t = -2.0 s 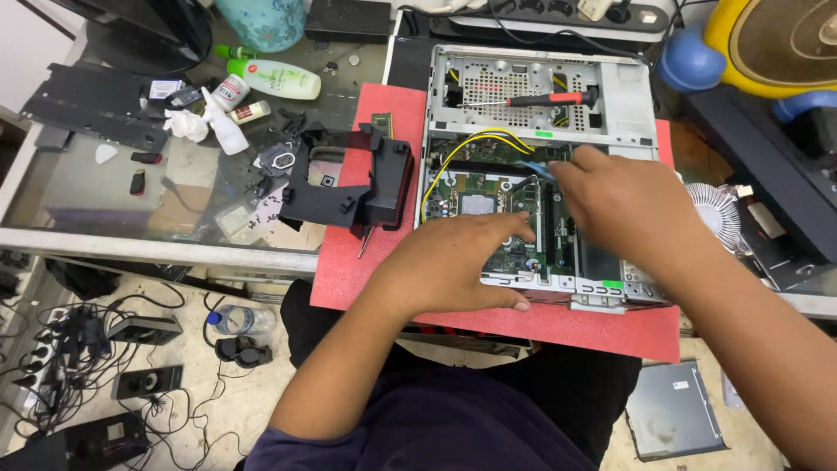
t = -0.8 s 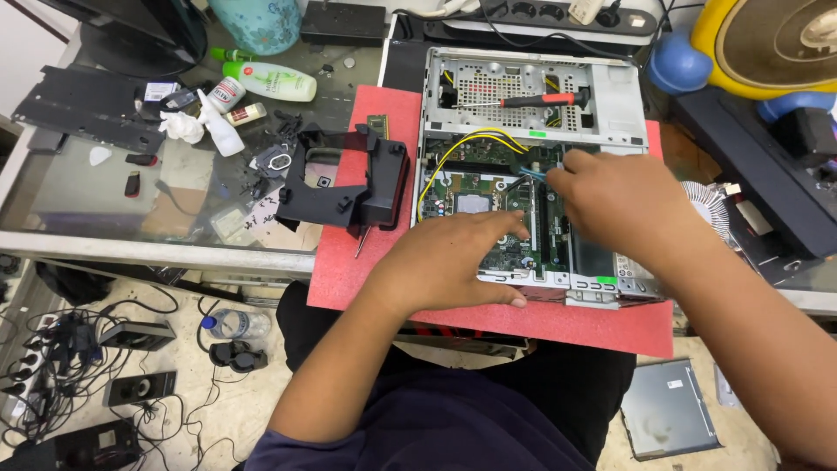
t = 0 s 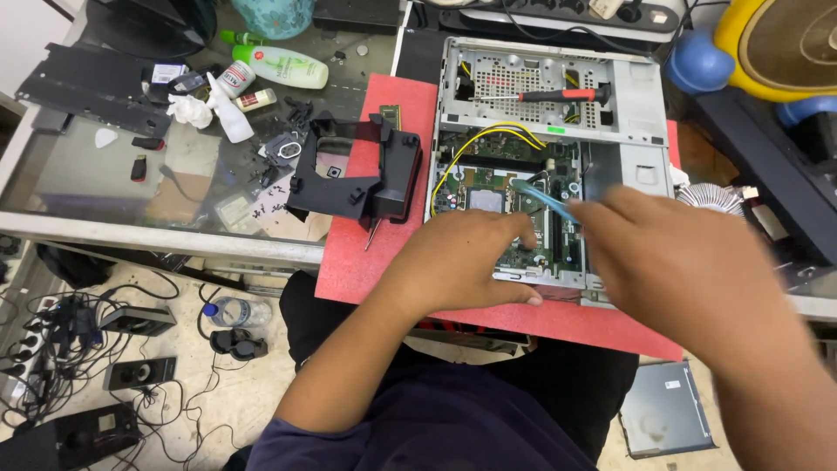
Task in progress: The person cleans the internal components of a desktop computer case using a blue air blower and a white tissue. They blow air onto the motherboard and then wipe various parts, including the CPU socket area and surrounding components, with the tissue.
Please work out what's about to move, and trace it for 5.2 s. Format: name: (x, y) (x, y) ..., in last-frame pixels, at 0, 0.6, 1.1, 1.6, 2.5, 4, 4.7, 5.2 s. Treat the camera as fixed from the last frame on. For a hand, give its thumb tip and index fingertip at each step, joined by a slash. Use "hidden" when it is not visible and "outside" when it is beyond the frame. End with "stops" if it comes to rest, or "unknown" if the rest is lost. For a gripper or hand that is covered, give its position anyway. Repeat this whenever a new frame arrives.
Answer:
blue toothbrush: (557, 207) (473, 161) (482, 168) (483, 169) (486, 160) (512, 164) (499, 162) (522, 158)
left hand: (537, 302)/(526, 246) (535, 303)/(502, 265) (534, 299)/(500, 267) (536, 297)/(502, 264) (538, 298)/(506, 260) (548, 283)/(506, 261) stops
right hand: (602, 235)/(585, 220) (500, 180)/(505, 176) (507, 182)/(501, 168) (511, 185)/(503, 171) (517, 179)/(519, 175) (547, 185)/(552, 184) (534, 180)/(542, 182) (556, 180)/(556, 176)

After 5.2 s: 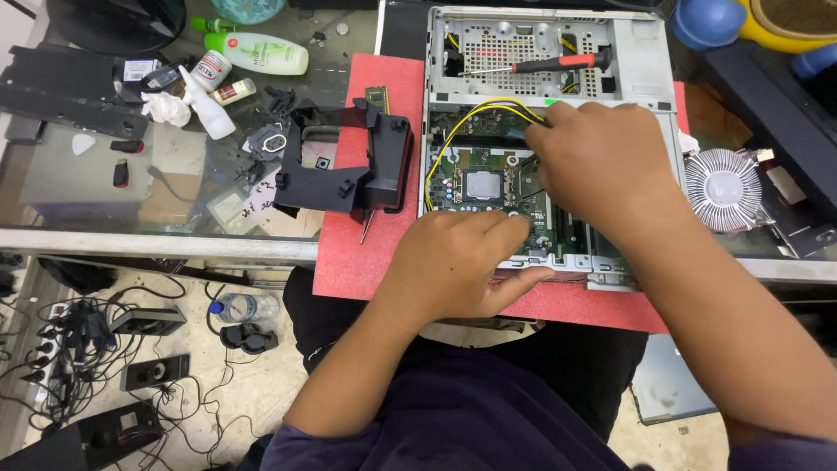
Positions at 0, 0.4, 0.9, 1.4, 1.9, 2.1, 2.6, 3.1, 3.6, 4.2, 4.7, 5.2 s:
blue toothbrush: (518, 135) (513, 132) (492, 137) (510, 145) (504, 132) (478, 142) (507, 141) (510, 132) (508, 138) (498, 137) (511, 136) (496, 140)
right hand: (555, 156)/(555, 152) (551, 156)/(546, 148) (531, 152)/(524, 144) (541, 152)/(533, 139) (544, 151)/(533, 142) (518, 157)/(506, 149) (548, 158)/(541, 147) (551, 160)/(544, 147) (550, 160)/(542, 149) (537, 157)/(530, 149) (551, 164)/(543, 146) (538, 160)/(530, 152)

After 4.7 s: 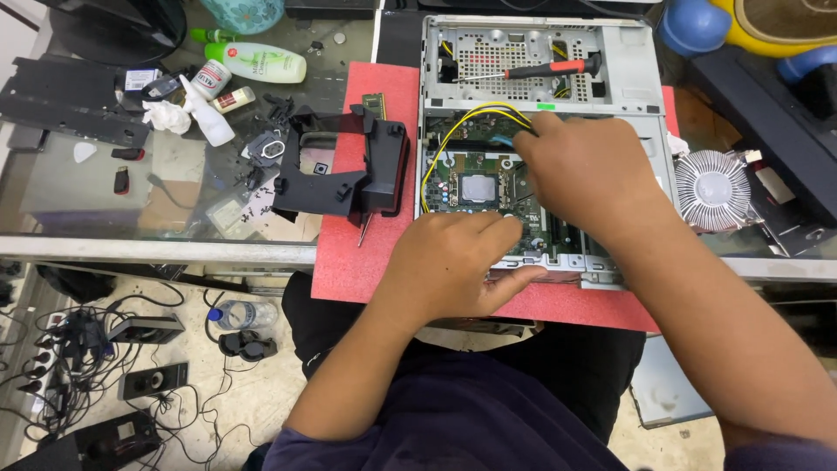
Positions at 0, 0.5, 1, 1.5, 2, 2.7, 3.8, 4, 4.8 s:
blue toothbrush: (505, 140) (490, 144) (518, 136) (504, 146) (649, 171) (576, 162) (534, 150) (545, 150) (544, 145)
left hand: (538, 270)/(506, 249) (537, 273)/(508, 250) (536, 271)/(508, 246) (537, 271)/(509, 246) (545, 263)/(534, 210) (563, 275)/(552, 207) (550, 257)/(528, 200) stops
right hand: (544, 167)/(536, 150) (532, 164)/(523, 156) (553, 163)/(554, 153) (543, 161)/(536, 154) (682, 186)/(666, 161) (613, 174)/(616, 181) (579, 178)/(562, 165) (598, 179)/(584, 177) (601, 177)/(583, 169)

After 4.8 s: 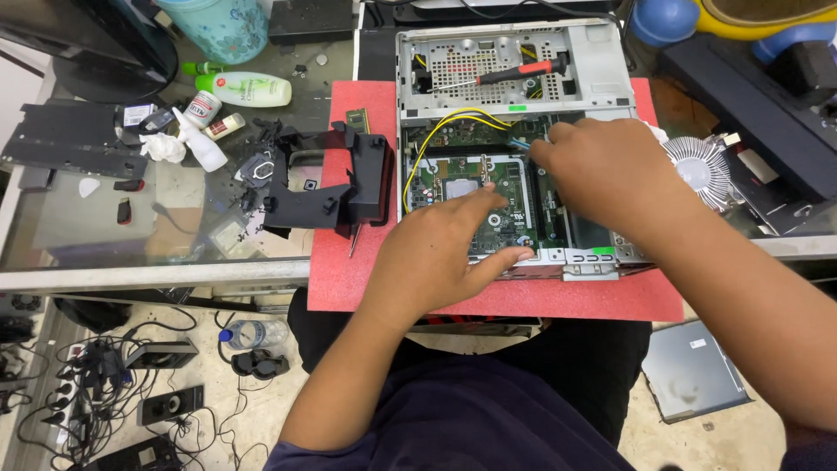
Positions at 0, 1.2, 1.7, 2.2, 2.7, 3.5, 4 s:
blue toothbrush: (522, 145) (512, 146) (518, 151) (521, 147) (519, 143) (505, 150) (507, 145)
right hand: (579, 172)/(562, 166) (553, 175)/(546, 162) (569, 180)/(554, 169) (567, 177)/(556, 174) (565, 178)/(547, 164) (550, 187)/(536, 172) (551, 179)/(538, 166)

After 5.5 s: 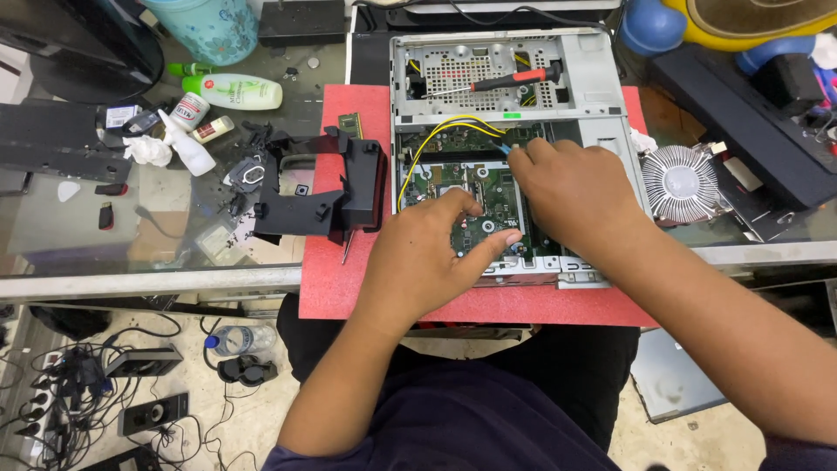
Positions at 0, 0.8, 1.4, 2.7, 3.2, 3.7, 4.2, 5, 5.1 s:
blue toothbrush: (505, 149) (494, 155) (495, 157) (471, 151) (495, 153) (534, 160) (472, 152) (624, 169) (660, 192)
left hand: (513, 238)/(478, 215) (516, 244)/(483, 210) (517, 248)/(488, 209) (507, 294)/(502, 221) (509, 296)/(503, 221) (495, 312)/(514, 227) (490, 320)/(515, 230) (513, 298)/(513, 218) (518, 297)/(514, 220)
right hand: (539, 184)/(533, 173) (537, 194)/(527, 177) (536, 196)/(525, 177) (511, 163)/(497, 154) (530, 169)/(522, 154) (566, 178)/(558, 156) (521, 170)/(509, 159) (642, 188)/(633, 155) (679, 217)/(675, 183)

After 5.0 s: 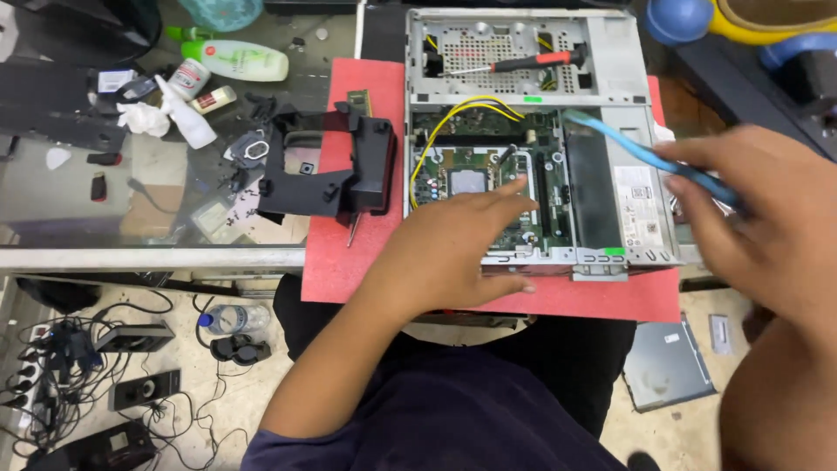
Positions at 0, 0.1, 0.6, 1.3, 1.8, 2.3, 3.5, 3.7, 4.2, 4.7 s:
blue toothbrush: (654, 158) (688, 184) (682, 194) (638, 203) (588, 70) (532, 89) (548, 94) stops
left hand: (527, 288)/(531, 206) (534, 287)/(532, 208) (537, 276)/(519, 203) (536, 279)/(471, 229) (489, 287)/(445, 256) (476, 252)/(424, 248) (441, 265)/(416, 256) (443, 266)/(416, 256) (443, 266)/(416, 258) (436, 266)/(414, 261)
right hand: (670, 180)/(662, 145) (705, 212)/(703, 176) (699, 221)/(696, 196) (679, 230)/(656, 198) (613, 81)/(597, 61) (553, 94)/(543, 65) (444, 139)/(438, 139) (440, 135)/(431, 132) (430, 143)/(431, 138) (458, 139)/(457, 136)

